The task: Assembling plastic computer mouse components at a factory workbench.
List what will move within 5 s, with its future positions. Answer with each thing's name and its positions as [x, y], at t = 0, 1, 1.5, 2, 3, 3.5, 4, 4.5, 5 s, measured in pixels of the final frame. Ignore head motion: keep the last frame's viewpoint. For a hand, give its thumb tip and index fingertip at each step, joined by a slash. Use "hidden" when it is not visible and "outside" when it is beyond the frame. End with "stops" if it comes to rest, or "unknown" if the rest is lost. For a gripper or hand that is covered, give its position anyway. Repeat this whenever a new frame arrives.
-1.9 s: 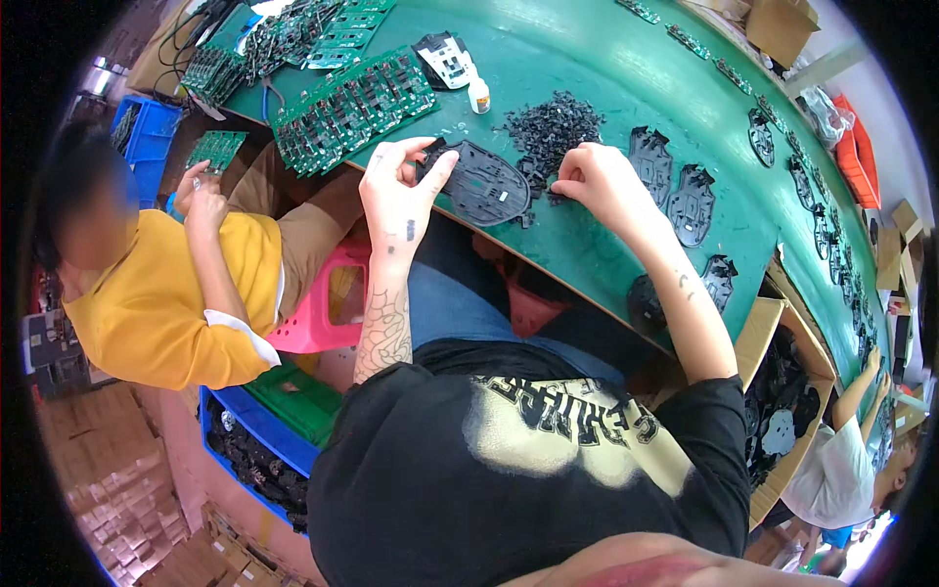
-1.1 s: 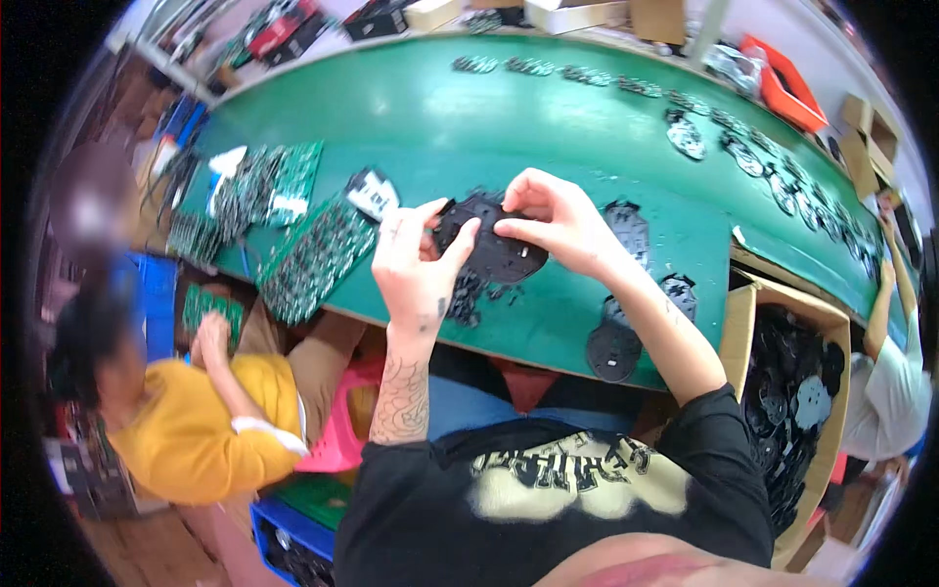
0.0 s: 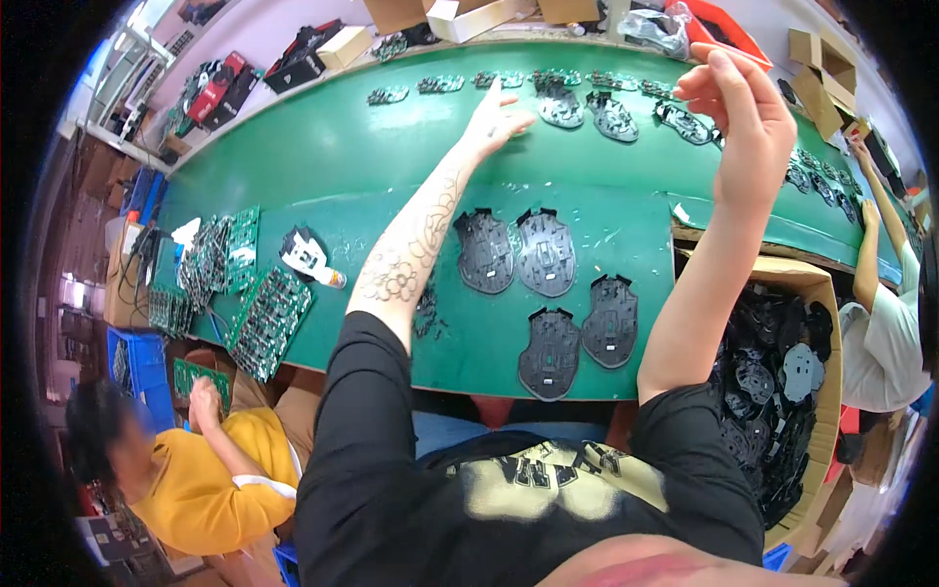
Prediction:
black plastic mouse base: [486, 249] [393, 168] [368, 196] [429, 192] [491, 133] [530, 113] stops
black plastic mouse base: [546, 251] [546, 251] [546, 251] [546, 251] [546, 251] [546, 251] [484, 247] [431, 201] [402, 213]
left hand: [530, 103]/[513, 88] [388, 138]/[374, 134] [368, 174]/[346, 158] [418, 176]/[393, 151] [474, 125]/[458, 108] [489, 102]/[468, 88] [491, 221]/[485, 193] [427, 181]/[407, 163] [399, 196]/[379, 181]
right hand: [719, 58]/[696, 46] [433, 303]/[434, 299] [446, 280]/[454, 273] [461, 162]/[460, 152] [668, 51]/[650, 31] [709, 62]/[681, 46] [515, 121]/[494, 113] [417, 306]/[419, 298] [412, 309]/[417, 302]

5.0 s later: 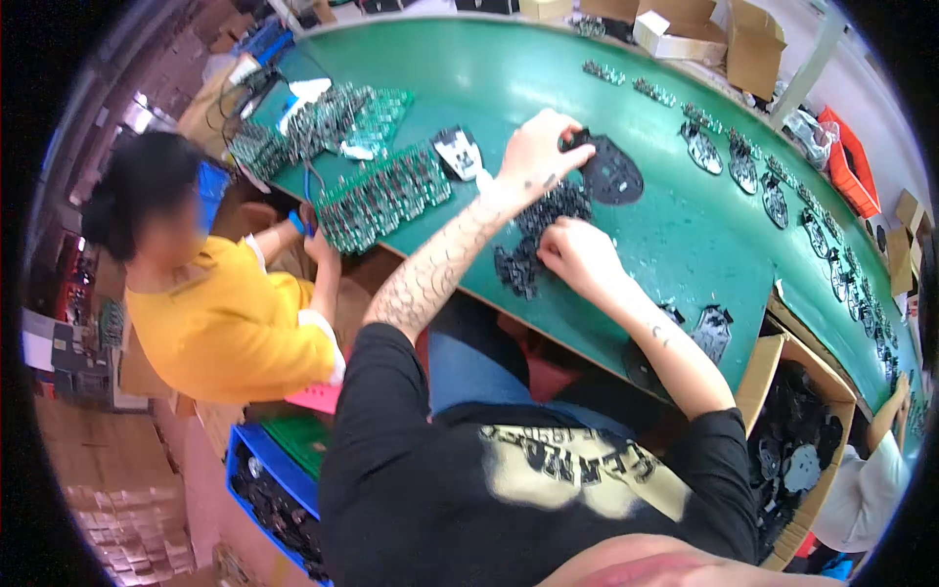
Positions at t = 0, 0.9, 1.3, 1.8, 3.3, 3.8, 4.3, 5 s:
black plastic mouse base: [606, 167] [603, 167] [597, 163] [637, 164] [655, 154] [656, 138] [685, 142] [685, 142]
left hand: [587, 153]/[572, 131] [582, 153]/[568, 131] [576, 149]/[564, 128] [613, 141]/[603, 113] [649, 137]/[644, 114] [653, 124]/[646, 107] [675, 260]/[679, 235] [652, 340]/[673, 302]
right hand: [542, 255]/[549, 252] [533, 257]/[540, 252] [560, 241]/[563, 240] [691, 144]/[676, 137] [757, 137]/[759, 122] [897, 239]/[884, 219] [887, 224]/[872, 207] [826, 171]/[809, 164]

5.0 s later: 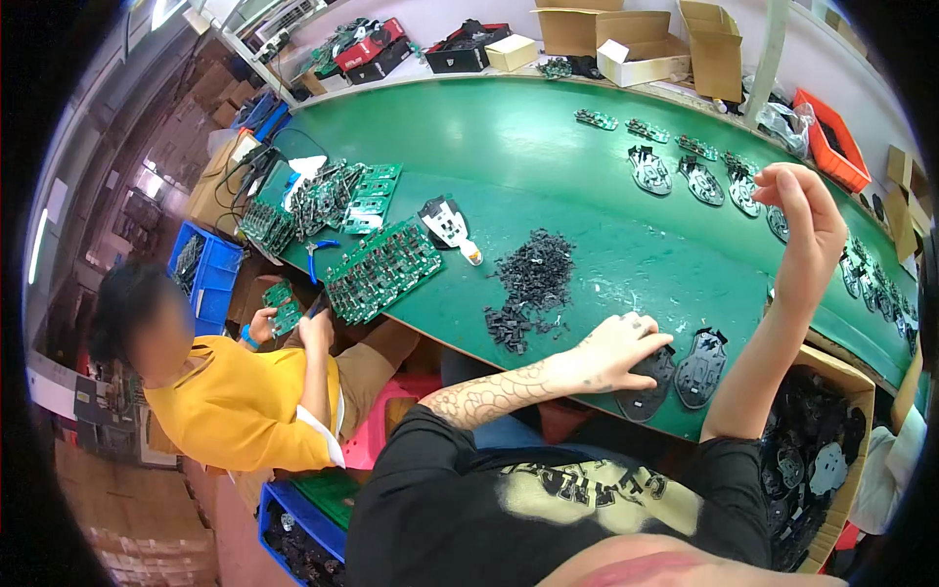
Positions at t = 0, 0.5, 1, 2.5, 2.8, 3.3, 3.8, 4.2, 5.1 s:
black plastic mouse base: [646, 382] [613, 375] [488, 381] [550, 301] [569, 247] [587, 228] [602, 161] [600, 157] [631, 161]
black plastic mouse base: [700, 367] [700, 367] [700, 367] [700, 367] [700, 367] [700, 367] [700, 367] [700, 367] [649, 365]
left hand: [650, 375]/[667, 335] [605, 358]/[604, 329] [479, 363]/[464, 335] [533, 289]/[508, 254] [551, 239]/[535, 205] [575, 217]/[559, 179] [594, 148]/[577, 137] [598, 145]/[578, 136] [658, 346]/[654, 319]
right hand: [787, 175]/[770, 171] [727, 180]/[716, 182] [553, 287]/[553, 282] [595, 239]/[584, 227] [617, 205]/[610, 195] [603, 214]/[591, 192] [762, 149]/[746, 136] [818, 162]/[798, 147] [777, 177]/[753, 157]

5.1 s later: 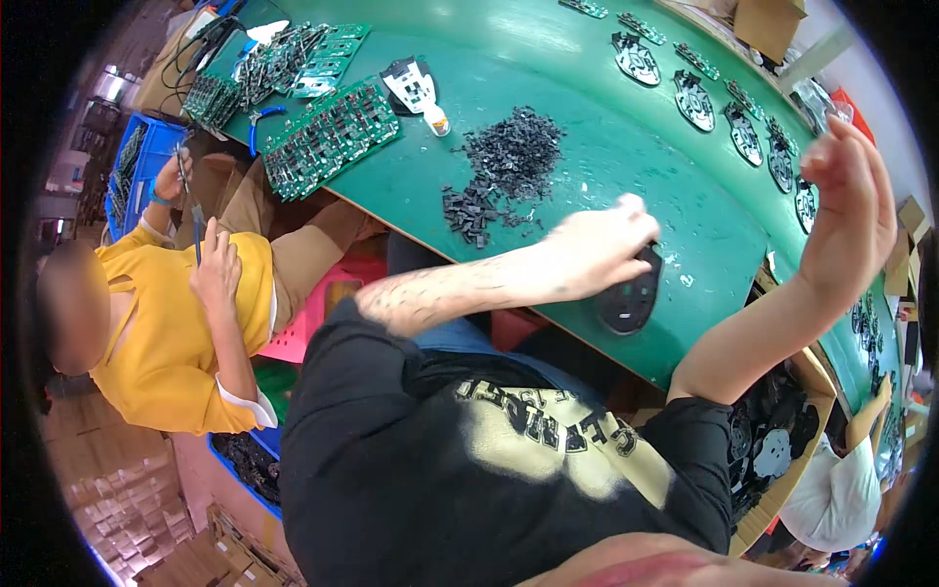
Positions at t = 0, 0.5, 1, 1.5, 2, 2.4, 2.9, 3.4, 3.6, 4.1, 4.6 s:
black plastic mouse base: [628, 289] [491, 321] [482, 305] [477, 189] [515, 148] [554, 113] [582, 42] [568, 32] [621, 42] stops
left hand: [640, 269]/[641, 237] [498, 292]/[495, 269] [483, 275]/[478, 247] [464, 179]/[453, 141] [501, 141]/[482, 106] [541, 101]/[534, 61] [568, 30]/[560, 24] [553, 21]/[533, 7] [591, 32]/[597, 14] [548, 318]/[572, 312] [560, 313]/[578, 309]
right hand: [846, 145]/[821, 110] [501, 182]/[494, 172] [503, 181]/[502, 173] [553, 122]/[542, 106] [540, 129]/[540, 122] [566, 104]/[560, 93] [661, 84]/[655, 81] [634, 85]/[633, 83] [643, 85]/[643, 79] [698, 200]/[694, 177] [739, 386]/[787, 354]

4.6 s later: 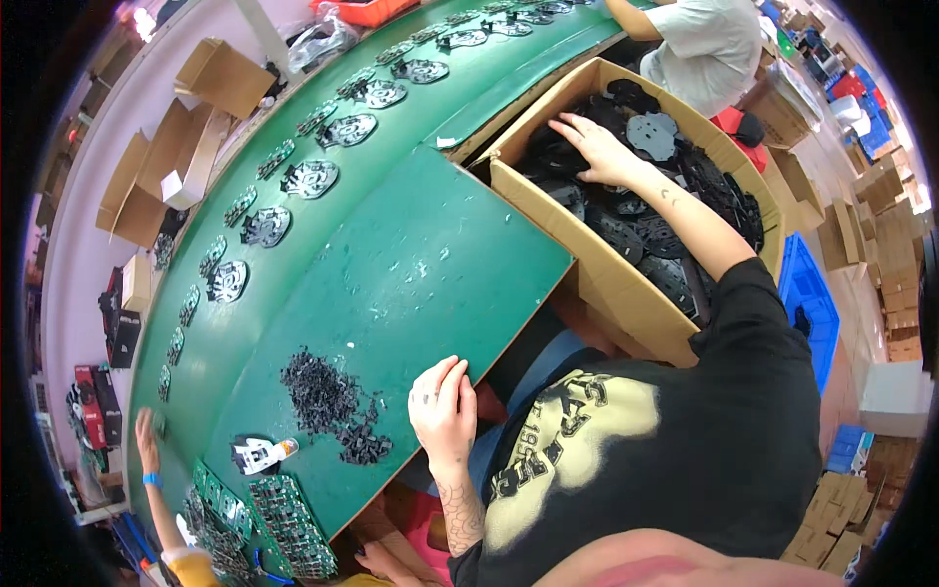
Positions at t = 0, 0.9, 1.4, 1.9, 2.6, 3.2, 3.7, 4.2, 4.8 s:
black plastic mouse base: hidden hidden [569, 144] [521, 220] [403, 317] [392, 322] [379, 342] [333, 351] [333, 351]
black plastic mouse base: hidden hidden hidden [613, 200] [464, 240] [481, 226] [494, 194] [409, 278] [436, 229]
black plastic mouse base: hidden hidden hidden [570, 220] [465, 314] [484, 296] [478, 246] [434, 335] [421, 338]
black plastic mouse base: hidden hidden hidden hidden [440, 325] [457, 306] [494, 252] [426, 343] [427, 362]
black plastic mouse base: hidden hidden hidden hidden [417, 323] [432, 301] [458, 244] [401, 348] [398, 375]
left hand: [466, 377]/[463, 362] [464, 373]/[462, 360] [465, 372]/[462, 359] [447, 355]/[394, 326] [411, 359]/[385, 330] [414, 355]/[409, 332] [426, 342]/[403, 322] [443, 347]/[381, 340] [430, 371]/[379, 358]
right hand: [585, 173]/[558, 117] [569, 164]/[552, 127] [585, 155]/[579, 123] [564, 235]/[573, 185] [458, 285]/[431, 258] [491, 255]/[466, 253] [500, 218]/[467, 220] [434, 304]/[416, 266] [465, 217]/[438, 211]

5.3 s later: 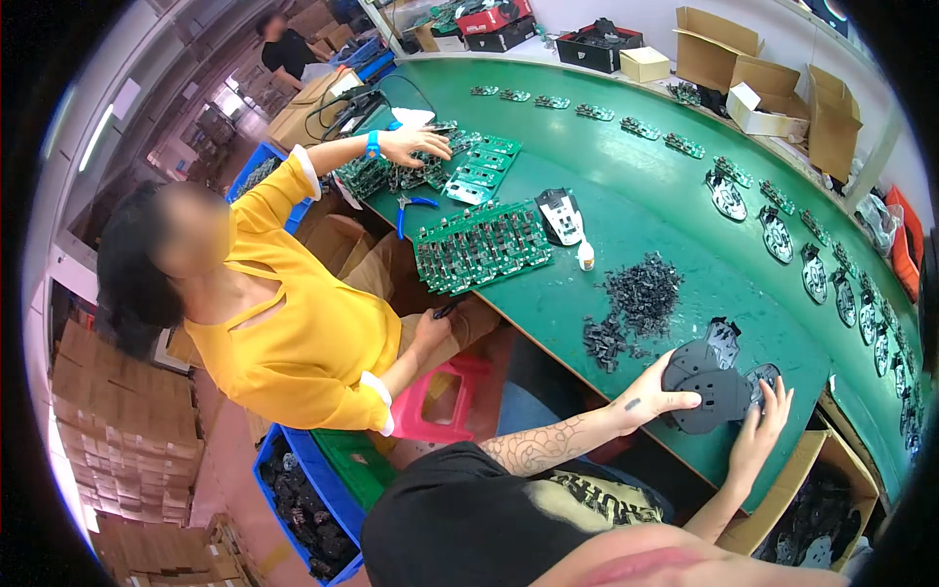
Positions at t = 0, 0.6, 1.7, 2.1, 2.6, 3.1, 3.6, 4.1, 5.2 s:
black plastic mouse base: [763, 387] [766, 386] [755, 347] stops
black plastic mouse base: [712, 395] [716, 410] [723, 381] [731, 399] [806, 378] [785, 369] stops
black plastic mouse base: [695, 399] [694, 412] [704, 381] [705, 397] [696, 391] [681, 395] [737, 421] [729, 444] [732, 429]
black plastic mouse base: [687, 371] [688, 380] [700, 351] [694, 368] [666, 387] [654, 385] [661, 388] [668, 444] [666, 419]
left hand: [698, 402]/[697, 352] [693, 416]/[694, 368] [705, 385]/[706, 342] [703, 404]/[706, 362] [674, 398]/[677, 362] [661, 408]/[663, 362] [657, 397]/[663, 363] [653, 438]/[675, 447] [634, 450]/[661, 444]
right hand: [757, 413]/[762, 384] [733, 409]/[743, 393] [738, 401]/[751, 370] [737, 416]/[751, 394] [799, 379]/[824, 371] [770, 390]/[794, 379] [747, 437]/[763, 424] [761, 470]/[757, 462] [667, 357]/[670, 349]

